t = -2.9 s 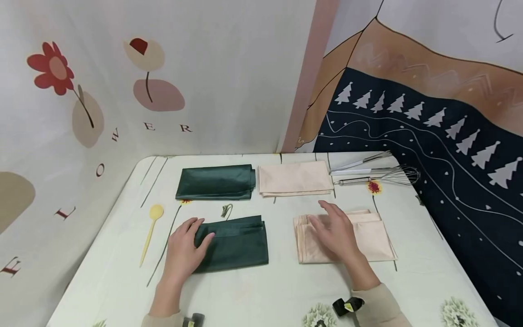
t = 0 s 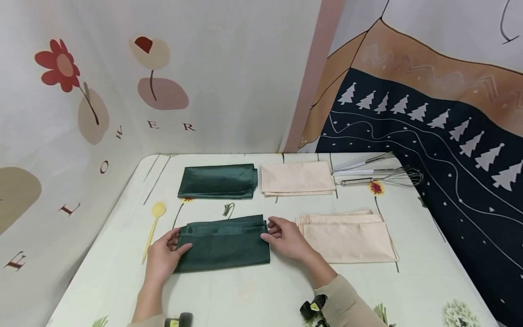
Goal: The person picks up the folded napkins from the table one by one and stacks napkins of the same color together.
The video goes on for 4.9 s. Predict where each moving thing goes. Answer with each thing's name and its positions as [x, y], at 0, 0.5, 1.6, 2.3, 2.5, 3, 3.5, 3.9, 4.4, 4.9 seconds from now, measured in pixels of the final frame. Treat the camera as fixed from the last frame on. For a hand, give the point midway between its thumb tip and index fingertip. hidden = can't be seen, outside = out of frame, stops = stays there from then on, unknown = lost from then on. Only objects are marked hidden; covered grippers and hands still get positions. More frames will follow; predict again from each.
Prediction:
left hand: [176, 239] [178, 239] [185, 235] [190, 232] [191, 232] [188, 234] [182, 233] [178, 236] [181, 237] [182, 236]
right hand: [257, 227] [255, 229] [250, 244] [247, 245] [247, 244] [246, 237] [249, 232] stops

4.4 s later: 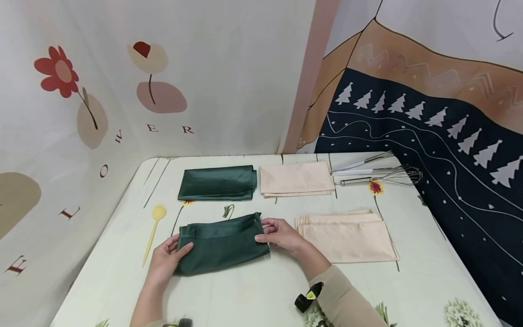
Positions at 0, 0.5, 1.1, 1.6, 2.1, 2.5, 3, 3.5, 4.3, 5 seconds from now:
dark green folded napkin: [223, 243] [223, 244] [224, 245] [223, 243] [221, 232] [222, 220] [221, 206] [218, 196] [215, 185] [217, 182]
left hand: [181, 239] [182, 239] [177, 241] [177, 246] [175, 234] [176, 220] [174, 205] [173, 194] [172, 181] [175, 177]
right hand: [249, 233] [247, 231] [253, 244] [259, 242] [259, 232] [254, 220] [250, 202] [248, 194] [245, 180] [242, 178]

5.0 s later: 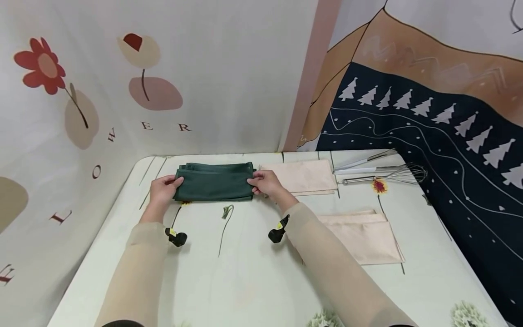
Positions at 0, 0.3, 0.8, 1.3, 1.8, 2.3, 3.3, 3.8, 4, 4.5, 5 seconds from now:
left hand: [172, 177] [173, 178] [174, 180] [172, 181] [172, 182] [170, 182] [195, 200] [217, 217] [225, 224] [245, 223] [257, 224]
right hand: [242, 178] [243, 179] [242, 180] [243, 180] [244, 186] [245, 181] [278, 191] [299, 202] [307, 204] [323, 207] [341, 212]

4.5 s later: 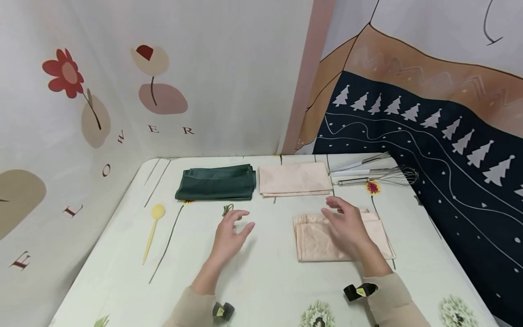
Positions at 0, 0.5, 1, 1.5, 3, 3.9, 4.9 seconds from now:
left hand: [244, 219] [255, 220] [273, 220] [286, 223] [291, 227] [298, 235] [296, 236]
right hand: [317, 205] [335, 209] [353, 213] [365, 219] [368, 226] [373, 229] [372, 237]

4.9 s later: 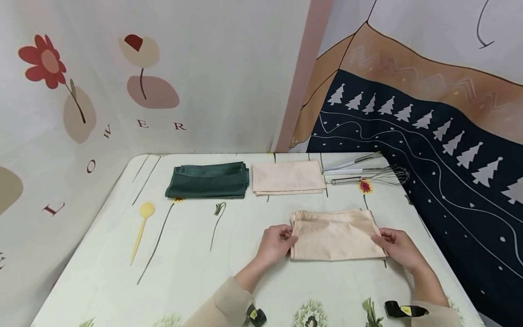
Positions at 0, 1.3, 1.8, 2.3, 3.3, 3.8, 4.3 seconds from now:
pale pink folded napkin: [336, 235] [311, 204] [302, 196] [294, 184] [288, 174] stops
left hand: [290, 236] [266, 204] [259, 195] [251, 184] [249, 172] stops
right hand: [364, 236] [340, 205] [330, 197] [321, 185] [312, 170] [313, 170] [320, 169]

